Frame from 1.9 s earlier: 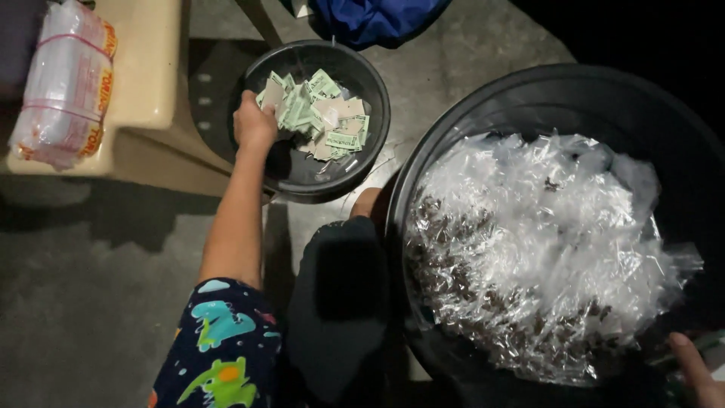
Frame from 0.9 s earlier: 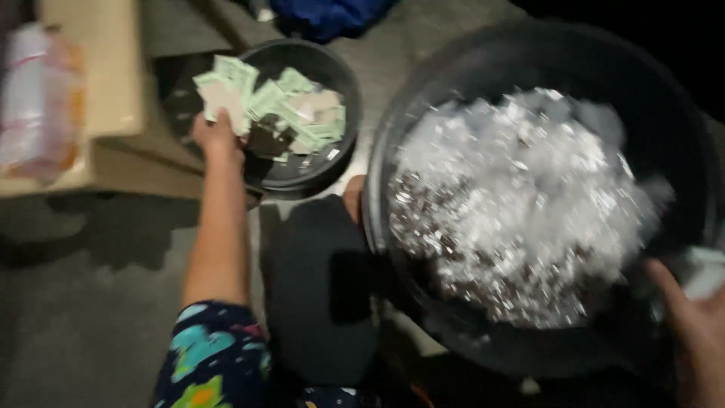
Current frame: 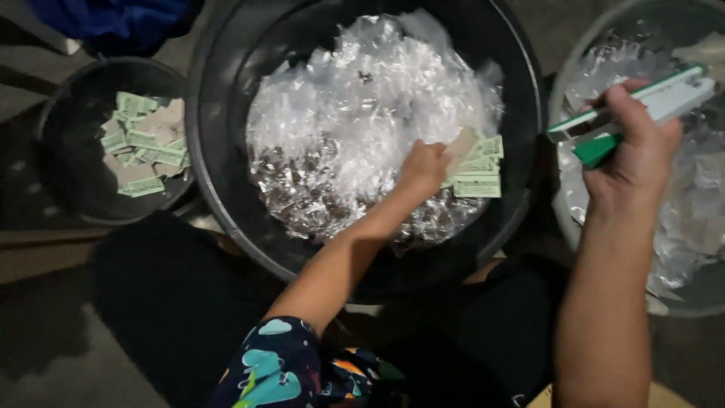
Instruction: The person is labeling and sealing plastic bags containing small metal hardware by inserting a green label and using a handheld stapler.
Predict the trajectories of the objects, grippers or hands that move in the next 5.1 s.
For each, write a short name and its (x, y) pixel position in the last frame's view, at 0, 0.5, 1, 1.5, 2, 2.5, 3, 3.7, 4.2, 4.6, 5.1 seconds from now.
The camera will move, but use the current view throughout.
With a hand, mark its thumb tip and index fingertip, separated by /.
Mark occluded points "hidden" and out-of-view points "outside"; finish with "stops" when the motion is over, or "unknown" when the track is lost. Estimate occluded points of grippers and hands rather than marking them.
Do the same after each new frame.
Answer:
green and white stapler: (634, 111) (595, 110) (497, 131) (488, 131) (605, 111) (586, 110) (525, 84) (548, 84) (534, 81) (549, 59) (613, 83)
bunch of green labels: (473, 162) (478, 177) (462, 175) stops
green paper label: hidden hidden (449, 143) (453, 131) (553, 79) (525, 85) (459, 80) (471, 83) (460, 117) (448, 87) (521, 71)
clear plastic bag of hardware: hidden hidden hidden hidden (395, 139) (375, 71) (445, 70) (448, 129) (450, 144) (431, 138) (497, 109)
left hand: (448, 148)/(446, 155) (458, 156)/(461, 165) (441, 144)/(441, 148) (464, 114)/(459, 123) (406, 145)/(404, 159) (389, 66)/(364, 72) (468, 96)/(438, 72) (463, 108)/(476, 92) (464, 132)/(456, 123) (446, 105)/(441, 98) (375, 95)/(356, 116)
right hand: (607, 93)/(625, 90) (548, 110)/(576, 95) (474, 157)/(497, 130) (470, 146)/(488, 129) (565, 104)/(613, 98) (534, 108)/(573, 90) (463, 89)/(493, 73) (487, 94)/(518, 70) (549, 40)/(539, 58) (530, 32)/(526, 47) (554, 74)/(607, 64)

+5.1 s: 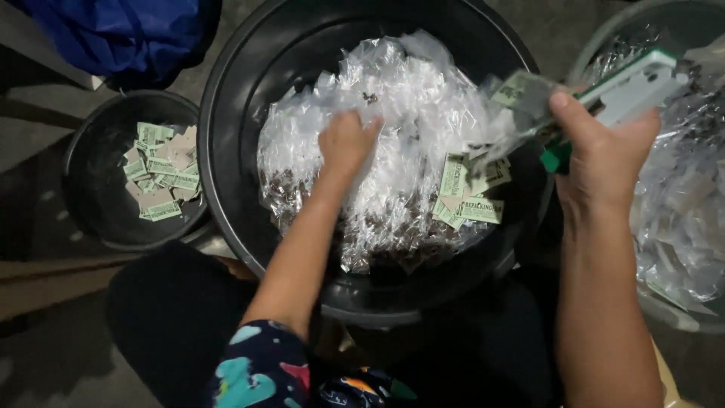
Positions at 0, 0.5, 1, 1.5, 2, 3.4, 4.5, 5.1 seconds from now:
green and white stapler: (617, 102) (592, 104) (540, 91) (534, 98) (546, 106) (572, 85) (557, 105) (540, 96)
green paper label: (523, 93) (502, 106) (471, 95) (452, 107) (458, 123) (422, 125) (474, 96) (456, 85)
clear plastic bag of hardware: (501, 130) (481, 140) (464, 135) (446, 150) (441, 164) (413, 163) (451, 128) (445, 134)
clear plastic bag of hardware: (362, 130) (355, 121) (424, 76) (446, 110) (429, 164) (409, 167) (440, 128) (436, 139)
clear plastic bag of hardware: hidden hidden hidden hidden hidden hidden (316, 97) (453, 111)
left hand: (381, 117)/(363, 138) (356, 91)/(358, 100) (401, 63)/(403, 65) (434, 105)/(435, 109) (446, 116)/(458, 108) (416, 135)/(421, 117) (323, 79)/(307, 77) (470, 151)/(453, 115)
right hand: (557, 96)/(611, 83) (533, 105)/(575, 89) (494, 91)/(532, 69) (477, 103)/(515, 87) (479, 116)/(506, 103) (542, 69)/(566, 77) (501, 114)/(561, 98) (484, 100)/(508, 88)

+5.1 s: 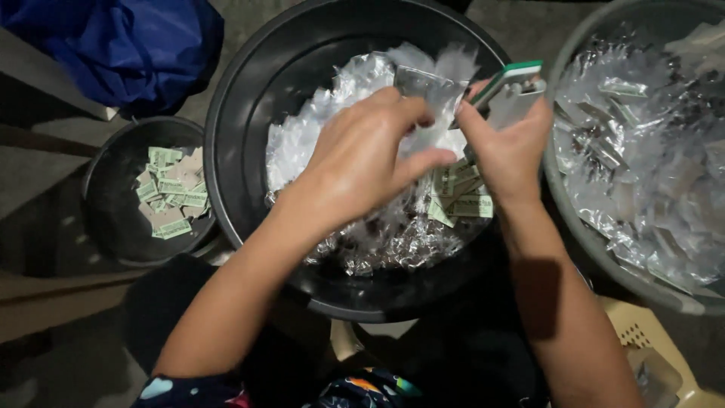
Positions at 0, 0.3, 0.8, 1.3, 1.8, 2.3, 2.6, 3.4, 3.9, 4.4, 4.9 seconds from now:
green and white stapler: (507, 95) (521, 108) (509, 97) (496, 82) (480, 89) (474, 104) (468, 106) (473, 142) (429, 239) (433, 271) (431, 240)
green paper label: (431, 91) (441, 90) (442, 112) (436, 141) (422, 142) (427, 143) (421, 161) hidden hidden hidden hidden
clear plastic bag of hardware: (425, 136) (423, 152) (426, 163) (438, 181) (428, 181) (426, 183) (432, 202) (424, 201) hidden hidden hidden
clear plastic bag of hardware: (417, 142) (412, 158) (414, 167) (436, 184) (426, 185) (423, 186) (429, 205) (420, 204) hidden hidden hidden
clear plastic bag of hardware: (425, 113) (406, 158) (406, 169) (431, 186) (423, 187) (420, 188) (425, 208) (417, 206) hidden hidden hidden
left hand: (443, 148)/(426, 118) (466, 109)/(468, 68) (432, 124)/(434, 108) (446, 150)/(440, 139) (435, 144)/(427, 144) (429, 147)/(426, 150) (436, 167)/(423, 167) (441, 149)/(443, 145) (407, 134)/(396, 168) (436, 188)/(426, 208) (425, 214)/(410, 187)
right hand: (458, 102)/(478, 90) (457, 110)/(488, 98) (455, 107)/(476, 96) (482, 54)/(488, 93) (466, 65)/(478, 102) (468, 78)/(466, 97) (454, 79)/(466, 116) (476, 117)/(466, 137) (433, 272)/(414, 258) (444, 242)/(421, 242) (424, 221)/(418, 218)

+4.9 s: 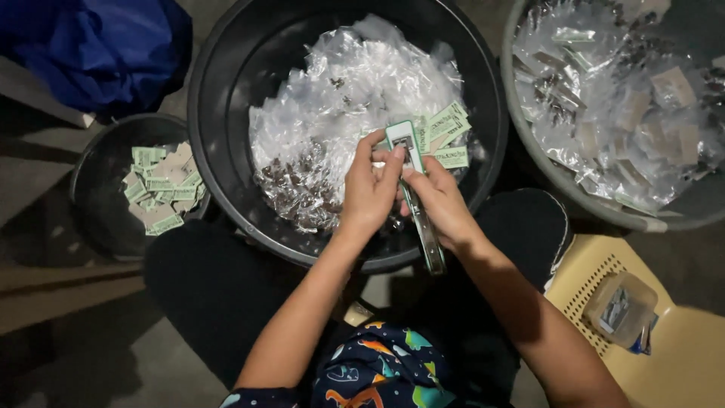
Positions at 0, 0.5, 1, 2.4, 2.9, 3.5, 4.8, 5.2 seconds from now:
green and white stapler: (412, 181) (405, 170) (410, 163) (467, 49) (525, 50) (517, 24) (476, 30) (489, 36)
green paper label: hidden hidden hidden hidden (365, 126) (447, 29) (412, 48) (402, 44)
clear plastic bag of hardware: hidden hidden hidden hidden (361, 156) (413, 79) (392, 118) (393, 102)
clear plastic bag of hardware: hidden hidden hidden hidden (359, 158) (406, 85) (384, 124) (386, 109)
clear plastic bag of hardware: hidden hidden hidden hidden (356, 161) (400, 90) (378, 128) (380, 112)
left hand: (403, 151)/(388, 134) (387, 152)/(382, 141) (362, 149)/(374, 133) (433, 82)/(428, 31) (347, 121)/(355, 121) (428, 15)/outside (424, 50)/(409, 43) (411, 46)/(422, 4)
right hand: (404, 166)/(400, 168) (396, 173)/(402, 166) (370, 160)/(379, 137) (508, 29)/(479, 13) (532, 24)/(526, 23) (467, 41)/(493, 12) (433, 43)/(451, 23) (436, 50)/(461, 26)

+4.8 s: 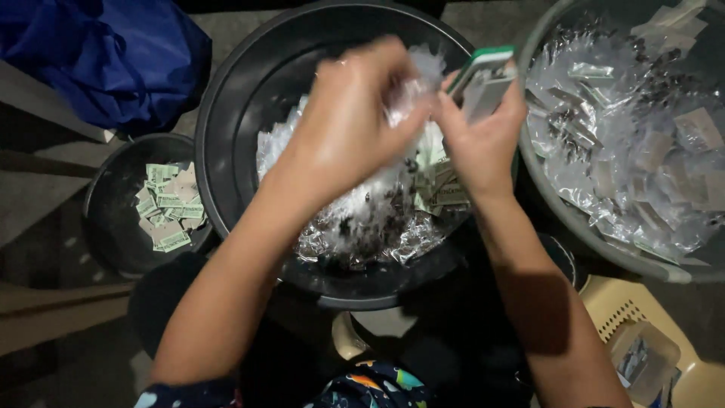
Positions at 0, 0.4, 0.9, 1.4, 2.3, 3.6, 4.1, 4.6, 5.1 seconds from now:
green and white stapler: (481, 85) (492, 99) (499, 93) (478, 86) (452, 91) (450, 119) (397, 148) (420, 123) (427, 144)
green paper label: (413, 102) (400, 105) (399, 114) (416, 141) (415, 143) (390, 122) (368, 130) (372, 140) (376, 144)
clear plastic bag of hardware: (391, 170) (390, 161) (393, 168) (427, 184) (427, 185) (383, 174) (383, 185) (365, 184) (367, 184)
clear plastic bag of hardware: (383, 176) (382, 167) (387, 174) (421, 187) (424, 189) (378, 177) (381, 188) (360, 187) (361, 186)
clear plastic bag of hardware: (376, 179) (377, 171) (384, 178) (419, 189) (421, 191) (374, 179) (380, 192) (355, 188) (356, 188)
left hand: (425, 108)/(409, 99) (409, 109)/(419, 73) (408, 126)/(400, 94) (424, 149)/(414, 138) (421, 152)/(408, 151) (383, 133)/(353, 120) (375, 162)/(349, 118) (346, 135)/(349, 127) (352, 118)/(277, 47)
right hand: (437, 95)/(456, 77) (437, 110)/(464, 85) (463, 79)/(482, 67) (465, 56)/(473, 94) (432, 71)/(447, 100) (409, 135)/(427, 117) (379, 152)/(386, 141) (396, 141)/(411, 117) (398, 156)/(404, 142)

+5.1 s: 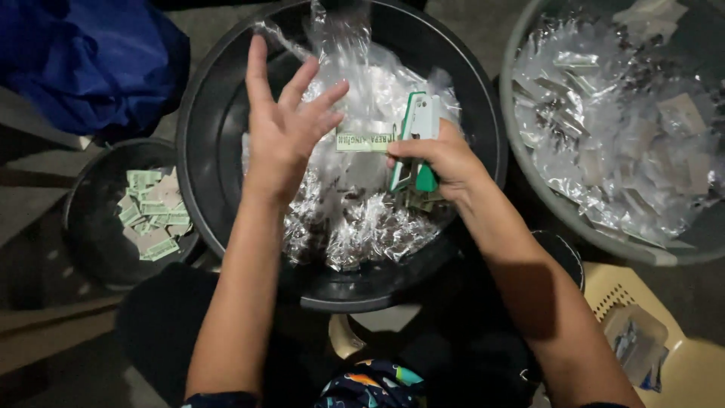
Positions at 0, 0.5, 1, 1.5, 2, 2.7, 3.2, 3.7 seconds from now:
green and white stapler: (417, 138) (401, 141) (520, 74) (566, 127) (598, 162) (436, 87) (444, 78) (404, 85)
green paper label: (365, 141) (369, 165) (454, 92) hidden hidden hidden hidden hidden
clear plastic bag of hardware: (357, 181) (368, 210) (407, 127) hidden hidden hidden hidden hidden
clear plastic bag of hardware: (351, 184) (364, 212) (401, 128) hidden hidden hidden hidden hidden
clear plastic bag of hardware: (347, 186) (362, 215) (395, 130) hidden hidden hidden hidden hidden
green paper label: hidden hidden hidden (412, 164) (411, 170) (382, 112) (384, 98) (360, 95)
clear plastic bag of hardware: hidden hidden hidden hidden hidden (262, 139) (282, 137) (333, 132)
left hand: (338, 116)/(256, 43) (376, 168)/(368, 160) (361, 238)/(378, 233) (378, 194)/(378, 175) (404, 170)/(401, 163) (257, 86)/(264, 87) (274, 126)/(280, 134) (343, 114)/(337, 103)
right hand: (387, 151)/(393, 137) (389, 158)/(401, 135) (479, 112)/(500, 82) (654, 100)/(681, 115) (595, 179)/(606, 161) (404, 116)/(429, 80) (407, 96)/(429, 75) (373, 99)/(387, 82)

